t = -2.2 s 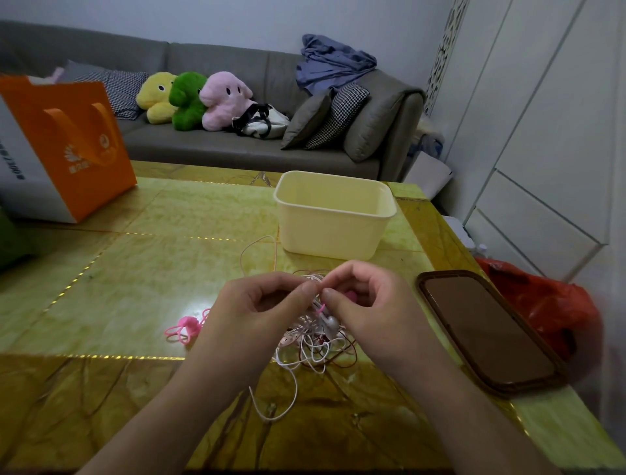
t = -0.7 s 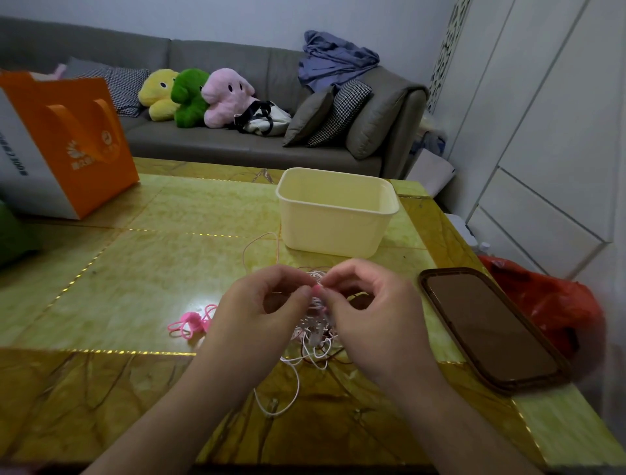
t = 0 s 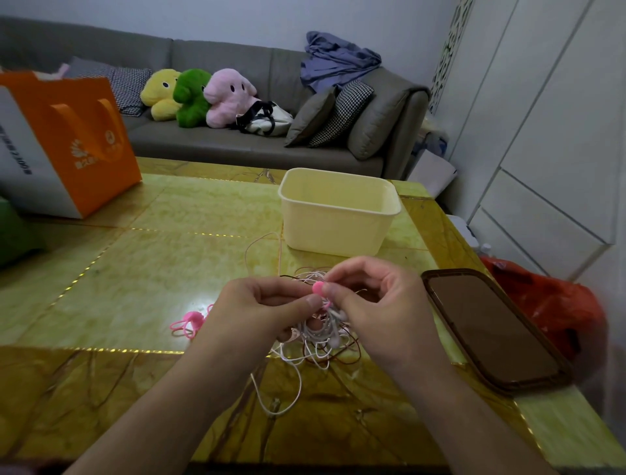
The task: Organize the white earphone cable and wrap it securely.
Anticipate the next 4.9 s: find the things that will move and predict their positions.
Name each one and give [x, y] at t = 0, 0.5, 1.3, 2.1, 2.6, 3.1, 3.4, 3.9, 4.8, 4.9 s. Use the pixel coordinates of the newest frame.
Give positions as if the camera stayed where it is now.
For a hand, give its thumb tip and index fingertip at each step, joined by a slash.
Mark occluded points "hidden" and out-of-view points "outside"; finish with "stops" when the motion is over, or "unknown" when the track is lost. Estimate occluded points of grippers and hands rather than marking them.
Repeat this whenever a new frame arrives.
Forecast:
coiled white earphones with pink tie: [321, 313] [326, 309] [323, 293] [316, 294] [315, 294] [308, 299] [317, 299] [319, 301] [328, 296] [329, 297]
left hand: [319, 304]/[320, 297] [319, 303]/[321, 292] [316, 291]/[316, 282] [310, 291]/[312, 284] [304, 288]/[306, 284] [300, 290]/[303, 286] [310, 291]/[309, 279] [313, 293]/[310, 275] [323, 303]/[332, 296] [324, 304]/[332, 297]
right hand: [319, 288]/[327, 286] [328, 285]/[336, 289] [325, 306]/[314, 292] [318, 297]/[317, 285] [315, 307]/[315, 284] [314, 294]/[312, 296] [323, 281]/[323, 286] [327, 280]/[333, 292] [332, 277]/[328, 288] [331, 278]/[325, 287]

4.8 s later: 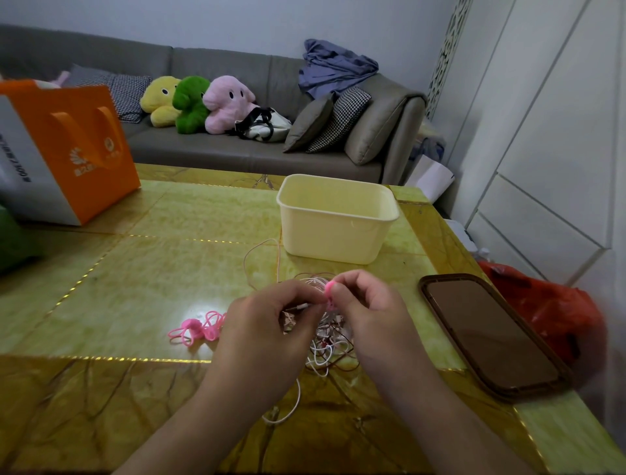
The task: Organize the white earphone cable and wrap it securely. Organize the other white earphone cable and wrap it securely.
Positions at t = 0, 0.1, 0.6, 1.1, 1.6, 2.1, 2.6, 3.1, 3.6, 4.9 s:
coiled white earphones with pink tie: [327, 303] [327, 303] [320, 304] [321, 301] [356, 281] [385, 259] hidden hidden hidden hidden
white earphones with inline remote: hidden hidden hidden hidden hidden [351, 281] [351, 281] [351, 281] [351, 281] [322, 283]
pale yellow plastic box: [336, 218] [336, 218] [336, 218] [336, 218] [336, 218] [342, 219] [326, 223] [319, 217] stops
tangled pile of earphone cables: [324, 343] [324, 343] [324, 343] [324, 343] [324, 343] [324, 343] [324, 343] [324, 343] [317, 316] [313, 315]
left hand: [321, 310]/[331, 303] [323, 311]/[330, 304] [316, 302]/[320, 295] [316, 302]/[320, 296] [311, 253]/[309, 217] [302, 237]/[304, 232] [307, 249]/[309, 234] [297, 252]/[295, 218] [307, 349]/[305, 341] [325, 337]/[330, 306]
right hand: [331, 284]/[326, 294] [330, 285]/[324, 294] [320, 299]/[324, 286] [325, 297]/[328, 302] [364, 277]/[366, 284] [390, 257]/[386, 261] [356, 225]/[332, 208] [373, 310]/[355, 305] [329, 345]/[328, 350] [336, 287]/[327, 282]

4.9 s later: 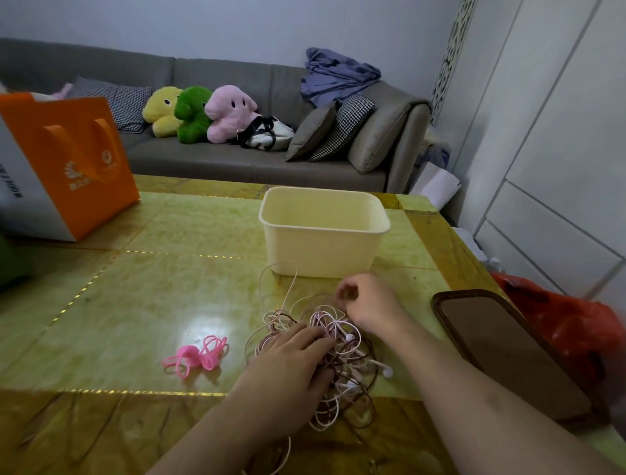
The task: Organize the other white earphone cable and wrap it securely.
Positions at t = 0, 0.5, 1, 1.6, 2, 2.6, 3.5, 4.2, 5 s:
white earphones with inline remote: [328, 302] [349, 283] [326, 305] [317, 320] [317, 321] [315, 313] [332, 306] [354, 223] [321, 313]
tangled pile of earphone cables: [322, 360] [330, 363] [323, 362] [323, 367] [325, 374] [323, 376] [325, 371] [332, 383] [332, 383]
left hand: [333, 366]/[337, 329] [338, 367]/[347, 340] [334, 372]/[347, 348] [307, 343]/[313, 341] [300, 337]/[302, 323] [301, 335]/[305, 314] [307, 340]/[315, 327] [339, 313]/[337, 283] [313, 273]/[332, 270]
right hand: [343, 306]/[334, 301] [376, 246]/[359, 258] [344, 288]/[325, 293] [329, 317]/[326, 330] [331, 319]/[321, 334] [329, 316]/[324, 333] [342, 291]/[340, 293] [385, 218]/[376, 239] [407, 303]/[395, 306]

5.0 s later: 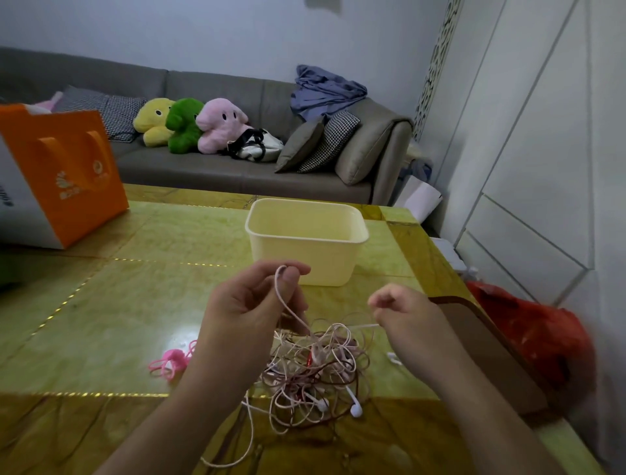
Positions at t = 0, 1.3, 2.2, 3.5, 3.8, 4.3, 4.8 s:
white earphones with inline remote: [298, 315] [314, 315] [336, 373] [325, 301] [318, 315] [319, 298] [313, 328]
left hand: [290, 278]/[308, 276] [302, 315]/[307, 313] [304, 313]/[318, 303] [311, 321]/[307, 297] [306, 326]/[315, 324] [283, 290]/[259, 324] [307, 325]/[316, 338]
right hand: [379, 307]/[368, 310] [305, 319]/[297, 337] [343, 324]/[336, 256] [335, 302]/[332, 335] [322, 312]/[325, 345] [359, 292]/[365, 319] [317, 350]/[291, 292]

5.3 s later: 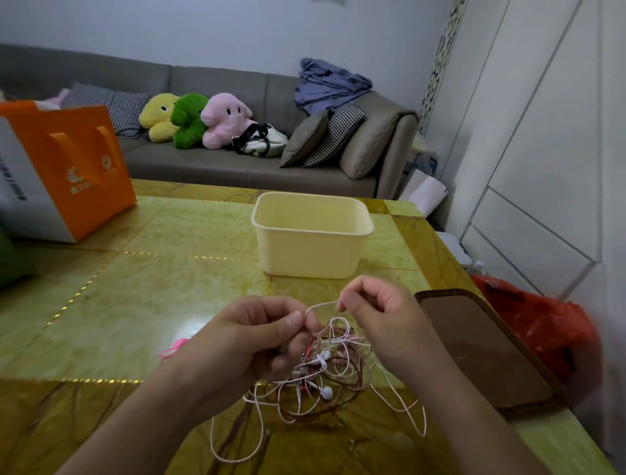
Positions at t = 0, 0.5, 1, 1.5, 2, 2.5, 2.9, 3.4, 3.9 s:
white earphones with inline remote: [321, 306] [299, 309] [307, 318] [313, 339] [296, 300] [309, 348] [291, 298] [307, 319] [296, 297]
left hand: [306, 321]/[317, 333] [296, 320]/[309, 306] [308, 325]/[325, 316] [307, 335]/[324, 338] [297, 309]/[303, 288] [312, 326]/[325, 344] [289, 303]/[303, 286] [297, 327]/[316, 322] [293, 306]/[307, 287]
right hand: [346, 294]/[346, 314] [301, 333]/[309, 351] [319, 306]/[321, 327] [329, 308]/[336, 330] [307, 331]/[310, 352] [322, 314]/[334, 337] [309, 320]/[314, 353] [312, 326]/[319, 347] [311, 326]/[316, 348]

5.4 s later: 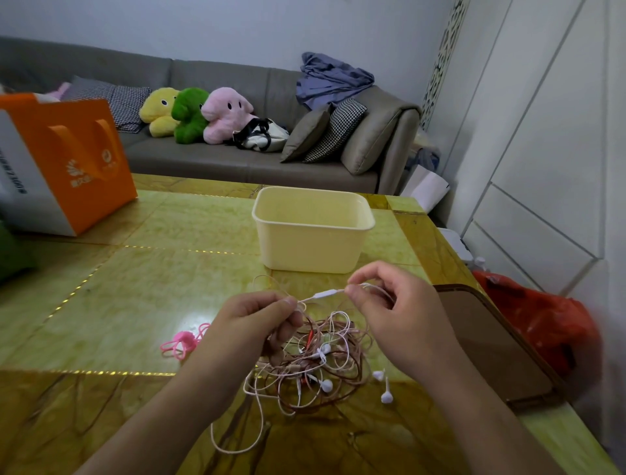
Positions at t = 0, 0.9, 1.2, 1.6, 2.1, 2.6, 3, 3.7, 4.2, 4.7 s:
white earphones with inline remote: [311, 299] [313, 306] [312, 302] [297, 290] [306, 324] [303, 329] [292, 297] [292, 297] [297, 306] [303, 312]
left hand: [292, 303]/[300, 330] [304, 301]/[305, 330] [303, 301]/[305, 330] [295, 298]/[309, 280] [306, 304]/[325, 328] [304, 303]/[309, 345] [291, 291]/[310, 294] [291, 296]/[305, 281] [299, 306]/[315, 299] [295, 286]/[307, 300]
right hand: [350, 288]/[354, 294] [330, 322]/[312, 277] [329, 295]/[326, 316] [306, 319]/[307, 346] [329, 298]/[336, 323] [312, 315]/[321, 335] [307, 317]/[296, 324] [302, 313]/[294, 333] [310, 303]/[304, 305] [306, 303]/[307, 315]

